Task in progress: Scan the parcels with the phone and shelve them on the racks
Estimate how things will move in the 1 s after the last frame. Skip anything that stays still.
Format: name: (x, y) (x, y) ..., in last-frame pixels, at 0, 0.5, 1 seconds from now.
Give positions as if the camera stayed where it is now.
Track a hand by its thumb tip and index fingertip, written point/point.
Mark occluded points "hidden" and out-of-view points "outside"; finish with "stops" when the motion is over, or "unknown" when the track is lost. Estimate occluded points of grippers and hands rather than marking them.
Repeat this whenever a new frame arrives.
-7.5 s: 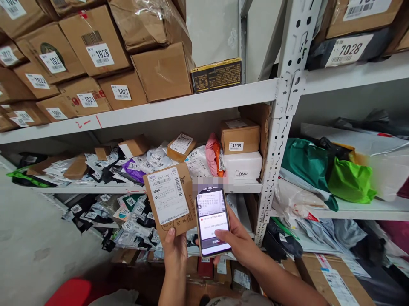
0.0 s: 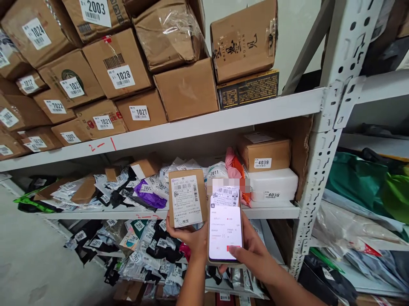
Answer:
smartphone: (225, 225) (261, 233) (299, 241)
yellow-taped cardboard box: (188, 199) (208, 203) hidden
left hand: (206, 212)/(169, 218) (229, 220)/(187, 224) unknown
right hand: (227, 249)/(228, 206) (272, 262)/(261, 210) (321, 277)/(299, 215)

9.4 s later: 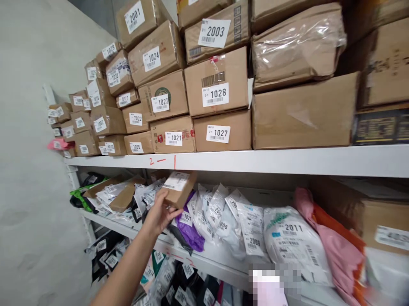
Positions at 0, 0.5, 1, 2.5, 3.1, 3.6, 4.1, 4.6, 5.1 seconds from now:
smartphone: hidden hidden outside (259, 279) (261, 277) (269, 282) (277, 286) (283, 292) outside
small flat cardboard box: (179, 188) (257, 226) (254, 223) hidden hidden (232, 208) (240, 218) stops
left hand: (169, 192)/(168, 192) (250, 223)/(237, 220) (258, 207)/(247, 214) unknown

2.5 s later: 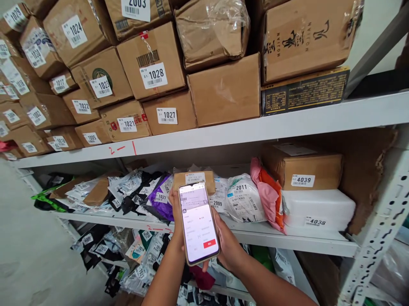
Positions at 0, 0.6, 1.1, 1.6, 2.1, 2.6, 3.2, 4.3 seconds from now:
smartphone: (199, 223) (199, 221) (207, 223) (215, 225) (217, 227) (221, 235) (214, 241) (212, 245)
small flat cardboard box: hidden hidden (195, 182) (202, 188) stops
right hand: (212, 212)/(198, 203) (214, 211)/(199, 201) (211, 250)/(208, 209) (219, 225)/(215, 209) (221, 256)/(219, 213) (221, 272)/(222, 218) (213, 285)/(213, 224) (213, 295)/(214, 221)

